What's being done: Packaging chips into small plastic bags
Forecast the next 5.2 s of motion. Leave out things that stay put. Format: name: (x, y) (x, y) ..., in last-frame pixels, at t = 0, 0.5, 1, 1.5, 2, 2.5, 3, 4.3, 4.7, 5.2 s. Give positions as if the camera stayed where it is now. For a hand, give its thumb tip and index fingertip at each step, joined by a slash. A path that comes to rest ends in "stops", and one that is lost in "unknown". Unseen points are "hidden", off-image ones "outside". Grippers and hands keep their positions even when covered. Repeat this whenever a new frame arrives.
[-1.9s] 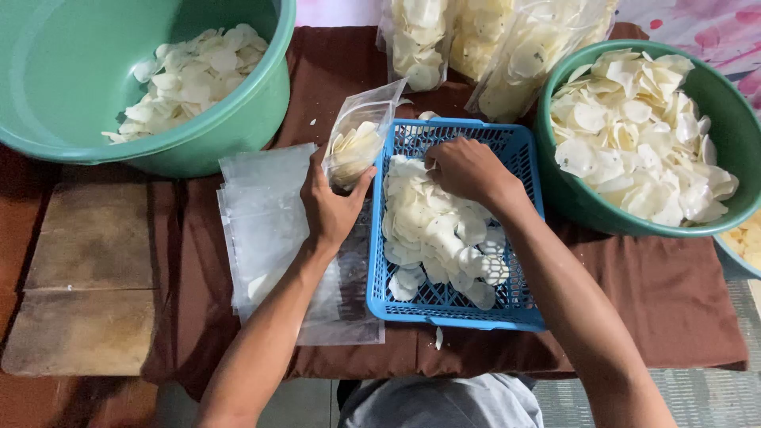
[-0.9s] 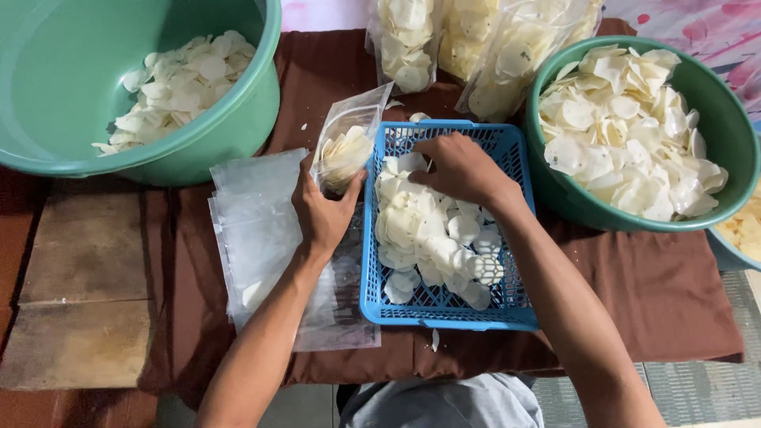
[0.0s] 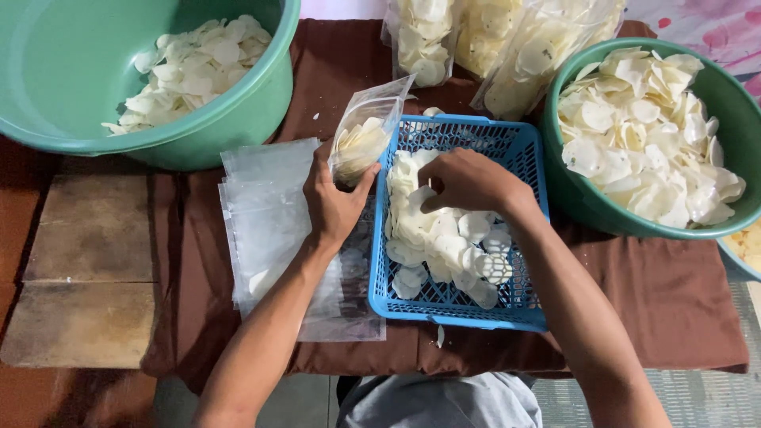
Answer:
small bunch of white chips: hidden hidden hidden hidden (434, 109) (394, 108) hidden hidden hidden hidden
right hand: (425, 209)/(427, 192) (442, 233)/(446, 207) (433, 198)/(441, 200) (414, 190)/(419, 175) (440, 104)/(449, 94) (414, 111)/(400, 108) (438, 106)/(434, 92) (436, 195)/(435, 177) (449, 174)/(447, 162) (400, 121)/(385, 106)

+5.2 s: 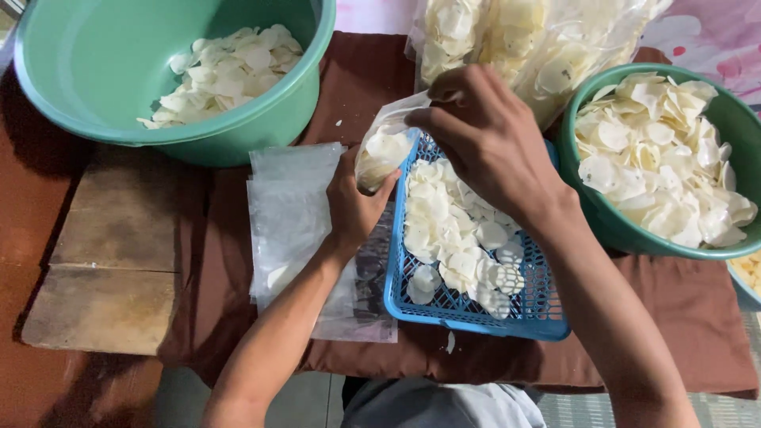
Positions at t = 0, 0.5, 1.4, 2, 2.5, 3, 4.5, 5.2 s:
left hand: (397, 174)/(366, 147) (389, 170)/(355, 145) (374, 156)/(317, 117) (398, 172)/(308, 129) (389, 179)/(348, 133) (397, 183)/(349, 139) (395, 181)/(344, 135) (390, 186)/(344, 137)
right hand: (424, 128)/(411, 113) (465, 99)/(438, 84) (404, 132)/(404, 131) (420, 156)/(396, 154) (439, 154)/(434, 151) (430, 180)/(430, 173) (423, 203)/(427, 193) (410, 140)/(403, 137)

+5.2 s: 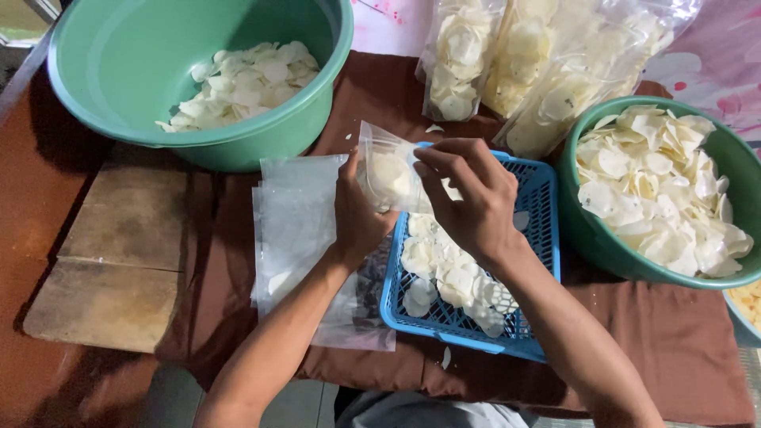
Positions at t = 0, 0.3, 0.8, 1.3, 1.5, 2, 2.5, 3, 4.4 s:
thin stack of white chips: hidden hidden hidden (443, 134) (471, 160) hidden hidden hidden hidden
left hand: (398, 198)/(358, 149) (394, 189)/(340, 155) (404, 190)/(354, 151) (405, 194)/(358, 149) (400, 193)/(354, 148) (398, 197)/(351, 156) (402, 192)/(356, 150) (399, 198)/(359, 154) (410, 194)/(350, 149)
right hand: (422, 155)/(416, 152) (463, 128)/(458, 128) (466, 215)/(464, 196) (458, 130)/(465, 122) (489, 171)/(486, 174) (467, 127)/(466, 123) (450, 196)/(451, 190) (415, 165)/(413, 151) (442, 146)/(440, 133)

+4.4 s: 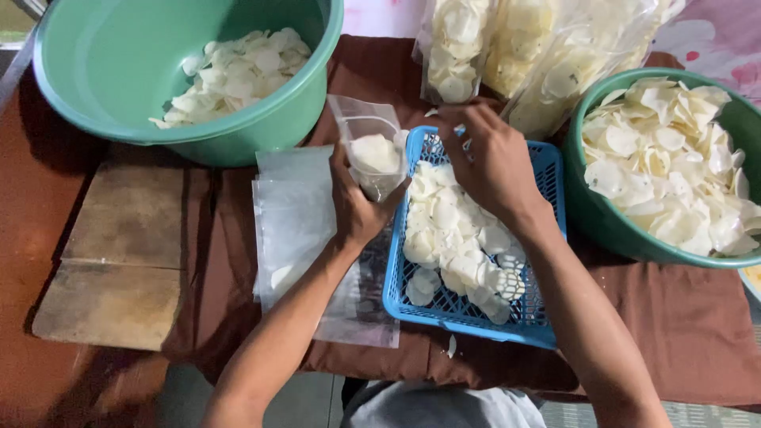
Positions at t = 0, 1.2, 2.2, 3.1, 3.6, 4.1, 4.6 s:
left hand: (412, 181)/(348, 138) (410, 189)/(355, 137) (411, 189)/(354, 136) (420, 184)/(364, 137) (420, 187)/(367, 144) (424, 183)/(364, 133) (418, 181)/(365, 137)
right hand: (442, 129)/(439, 115) (428, 138)/(419, 128) (413, 166)/(412, 149) (412, 294)/(377, 268) (395, 121)/(398, 120) (410, 115)/(403, 96) (486, 293)/(490, 244)

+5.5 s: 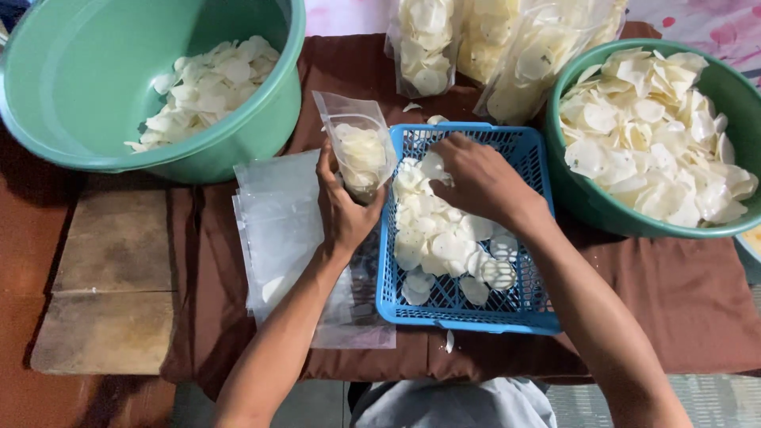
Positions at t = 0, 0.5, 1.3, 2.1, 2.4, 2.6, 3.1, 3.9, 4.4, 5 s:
round white chip: (435, 168) (408, 134) hidden hidden hidden hidden hidden hidden hidden hidden
round white chip: hidden hidden hidden hidden (471, 186) (450, 181) hidden hidden hidden hidden
right hand: (434, 184)/(436, 153) (417, 125)/(411, 111) (388, 163)/(395, 167) (478, 230)/(477, 211) (475, 191)/(471, 186) (467, 181)/(453, 173) (378, 156)/(387, 156) (381, 156)/(387, 160) (443, 123)/(437, 113) (442, 183)/(440, 182)

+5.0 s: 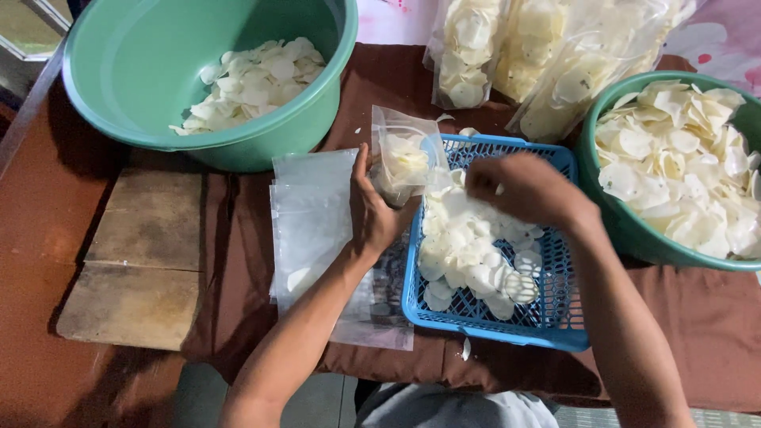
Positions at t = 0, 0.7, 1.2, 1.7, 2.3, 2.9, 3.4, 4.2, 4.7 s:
right hand: (477, 193)/(474, 192) (388, 153)/(402, 159) (432, 117)/(427, 116) (442, 213)/(441, 187) (449, 240)/(440, 207) (501, 283)/(497, 238) (469, 159)/(472, 162) (456, 135)/(457, 132) (387, 159)/(410, 161)

